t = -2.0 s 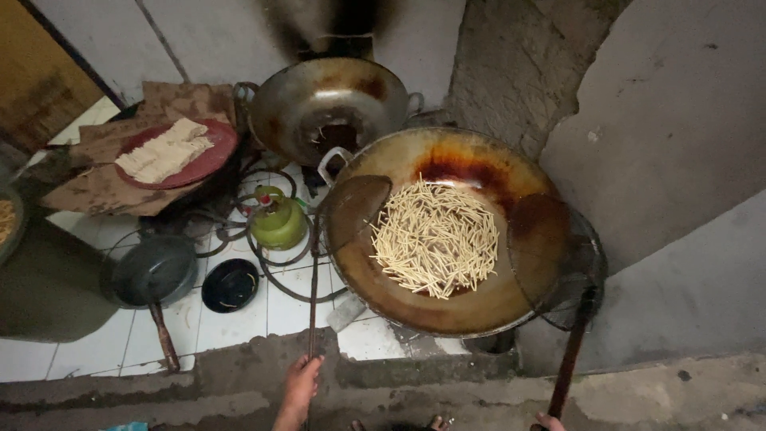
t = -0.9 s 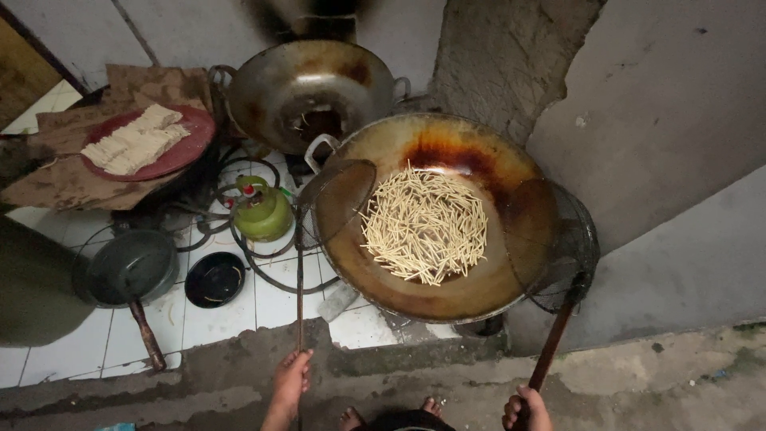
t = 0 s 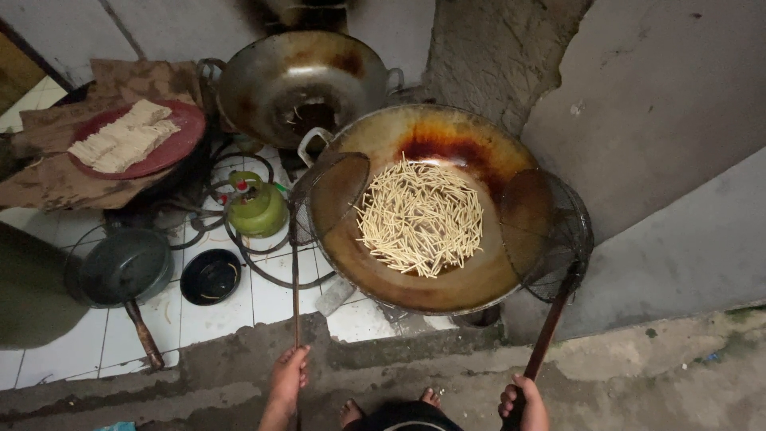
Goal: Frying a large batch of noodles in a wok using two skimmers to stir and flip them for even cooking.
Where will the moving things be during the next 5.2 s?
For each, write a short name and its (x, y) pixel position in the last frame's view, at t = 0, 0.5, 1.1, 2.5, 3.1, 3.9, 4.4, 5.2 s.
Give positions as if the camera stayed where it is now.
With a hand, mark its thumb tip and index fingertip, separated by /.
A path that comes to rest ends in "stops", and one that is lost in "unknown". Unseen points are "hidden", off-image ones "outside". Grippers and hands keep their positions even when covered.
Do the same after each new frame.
wire skimmer with thin handle: (329, 196) (330, 197) (332, 198) (333, 199) (335, 200) (341, 200) stops
wire skimmer with thick wooden handle: (546, 235) (544, 235) (549, 237) (547, 236) (546, 236) (504, 222) (473, 205) (463, 213)
batch of pale noodle sticks: (420, 217) (420, 217) (420, 217) (420, 217) (420, 217) (420, 217) (424, 216) (435, 220)
left hand: (306, 348)/(302, 358) (307, 348)/(302, 359) (307, 348)/(301, 359) (307, 349)/(303, 358) (308, 349)/(302, 360) (309, 348)/(306, 357) (318, 345)/(313, 358) (327, 345)/(326, 354)
right hand: (516, 374)/(521, 389) (516, 373)/(521, 387) (517, 371)/(521, 385) (515, 374)/(519, 389) (515, 372)/(520, 387) (518, 330)/(528, 339) (494, 294)/(495, 297) (516, 324)/(519, 325)

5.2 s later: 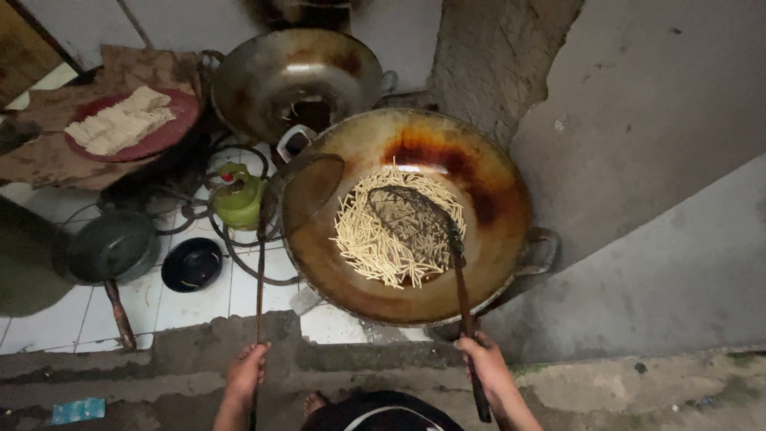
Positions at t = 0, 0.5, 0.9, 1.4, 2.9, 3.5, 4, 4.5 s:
wire skimmer with thin handle: (300, 194) (288, 193) (276, 191) (279, 192) hidden hidden (288, 191) (293, 196)
wire skimmer with thick wooden handle: (418, 221) (374, 224) (380, 226) (349, 201) (416, 149) (408, 156) (447, 186) (439, 195)
batch of pale noodle sticks: (397, 226) (396, 222) (387, 218) (381, 221) (392, 222) (397, 223) (394, 226) (390, 228)
left hand: (266, 344)/(263, 353) (258, 345)/(253, 357) (248, 345)/(243, 360) (242, 346)/(238, 356) unknown
right hand: (458, 343)/(462, 343) (413, 315)/(417, 325) (400, 303)/(405, 309) (366, 276)/(367, 283) (428, 231)/(437, 225) (434, 229)/(445, 225) (461, 259)/(471, 264) (449, 278)/(458, 277)

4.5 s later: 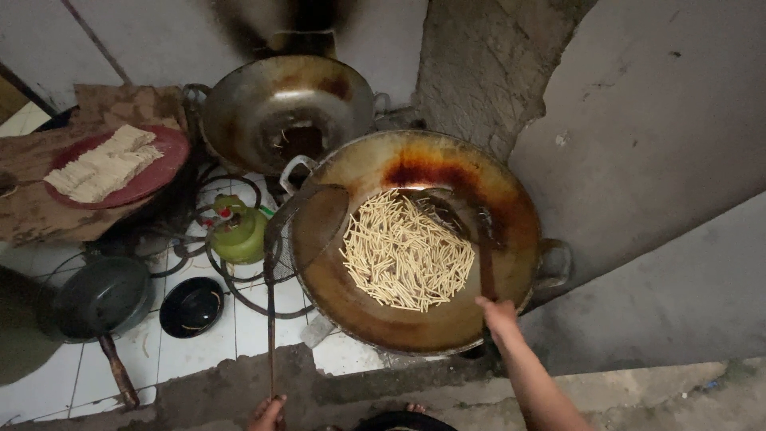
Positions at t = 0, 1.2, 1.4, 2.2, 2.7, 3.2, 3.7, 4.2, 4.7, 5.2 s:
wire skimmer with thin handle: (305, 229) (302, 226) (303, 226) (308, 227) (309, 229) (309, 228) (311, 227) (313, 228) (320, 234) (319, 236)
wire skimmer with thick wooden handle: (455, 217) (414, 215) (413, 231) (399, 252) (404, 252) (460, 218) (455, 219) (458, 235) (483, 255) (495, 275)
left hand: (285, 393)/(277, 411) (286, 392)/(282, 411) (286, 392)/(277, 409) (288, 394)/(284, 406) (287, 394)/(282, 403) (285, 395)/(284, 405) (285, 394)/(277, 411) (282, 397)/(274, 410) (274, 402)/(270, 412) (265, 404)/(260, 416)
right hand: (476, 299)/(482, 296) (450, 315)/(450, 305) (457, 339)/(468, 346) (444, 354)/(450, 359) (448, 358)/(451, 357) (475, 315)/(483, 305) (478, 329)/(486, 311) (507, 398)/(513, 388) (518, 430)/(518, 423) outside

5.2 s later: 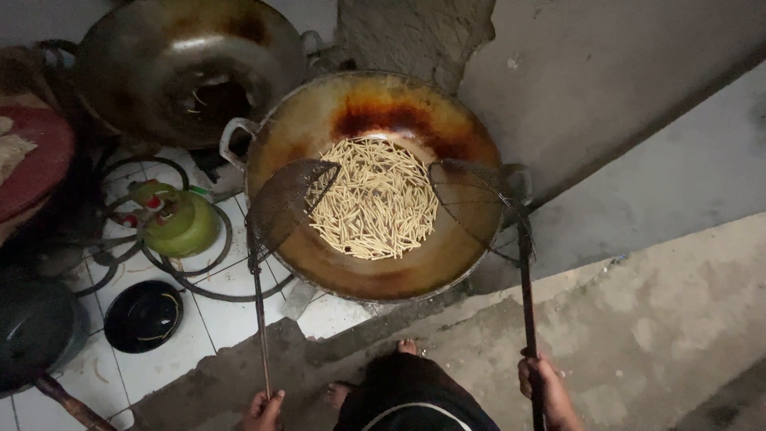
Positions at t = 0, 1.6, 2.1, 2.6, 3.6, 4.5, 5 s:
wire skimmer with thick wooden handle: (479, 210) hidden hidden (494, 203) (505, 205) stops
left hand: (281, 390)/(279, 401) (305, 379)/(307, 388) (291, 381)/(295, 383) (280, 385)/(283, 391) (283, 384)/(285, 392) (278, 382)/(277, 394) (277, 383)/(280, 388)

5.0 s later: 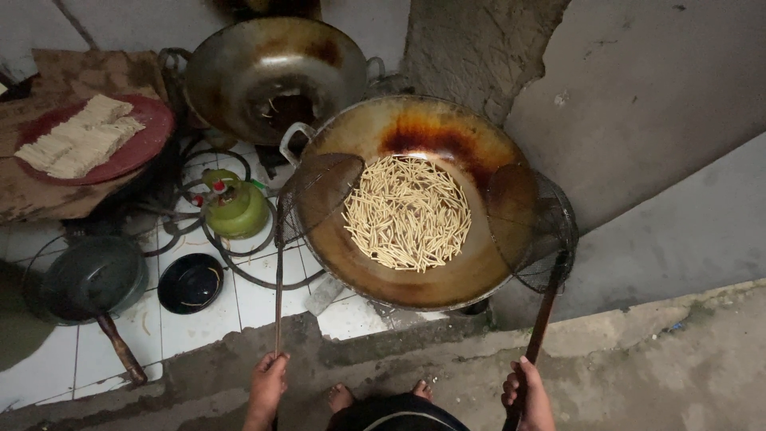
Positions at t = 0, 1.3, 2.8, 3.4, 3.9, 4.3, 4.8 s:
wire skimmer with thick wooden handle: (533, 230) (528, 228) (528, 227) (526, 224) (520, 222) (523, 221) (500, 163)
right hand: (523, 356)/(514, 366) (519, 353)/(511, 364) (518, 352)/(512, 364) (516, 351)/(516, 350) (515, 346)/(518, 346) (523, 345)/(526, 342) (512, 244)/(508, 245)

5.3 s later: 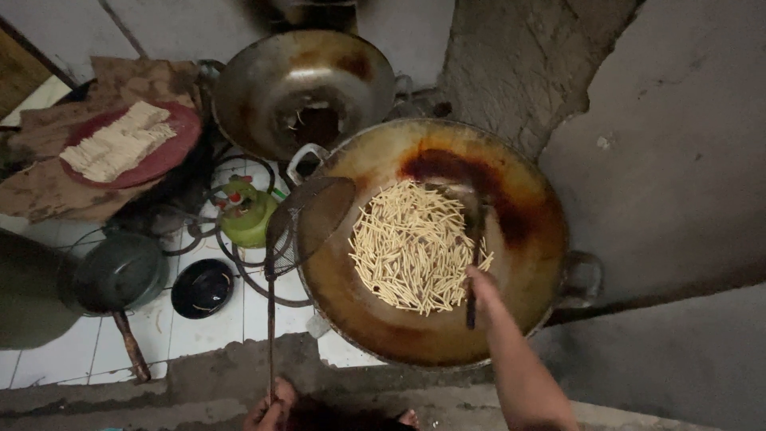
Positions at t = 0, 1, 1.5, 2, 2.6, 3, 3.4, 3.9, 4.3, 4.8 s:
wire skimmer with thin handle: (309, 223) (321, 227) (319, 208) (269, 195) (263, 187) (266, 191) (279, 196) (287, 198) (276, 204) (278, 207)
wire skimmer with thick wooden handle: (455, 206) (451, 256) (389, 231) (369, 220) (384, 243) (385, 242) (389, 272) (389, 246) (392, 270) (392, 266)
batch of pale noodle sticks: (413, 248) (417, 252) (373, 228) (369, 238) (381, 270) (381, 273) (411, 259) (417, 257) (411, 237) (424, 238)
left hand: (321, 411)/(322, 426) (290, 361)/(290, 365) (277, 364)/(276, 370) (254, 376)/(257, 381) (253, 379)/(249, 386) (257, 381)/(251, 390) (271, 381)/(264, 391) (277, 384)/(273, 390) (271, 396)/(269, 401) (269, 393)/(268, 402)
right hand: (473, 266)/(469, 277) (489, 335)/(489, 338) (387, 302)/(385, 307) (395, 332)/(401, 320) (430, 400)/(437, 367) (447, 413)/(452, 372) outside/(466, 394) (442, 385)/(449, 346) (447, 406)/(452, 369) (449, 400)/(454, 360)

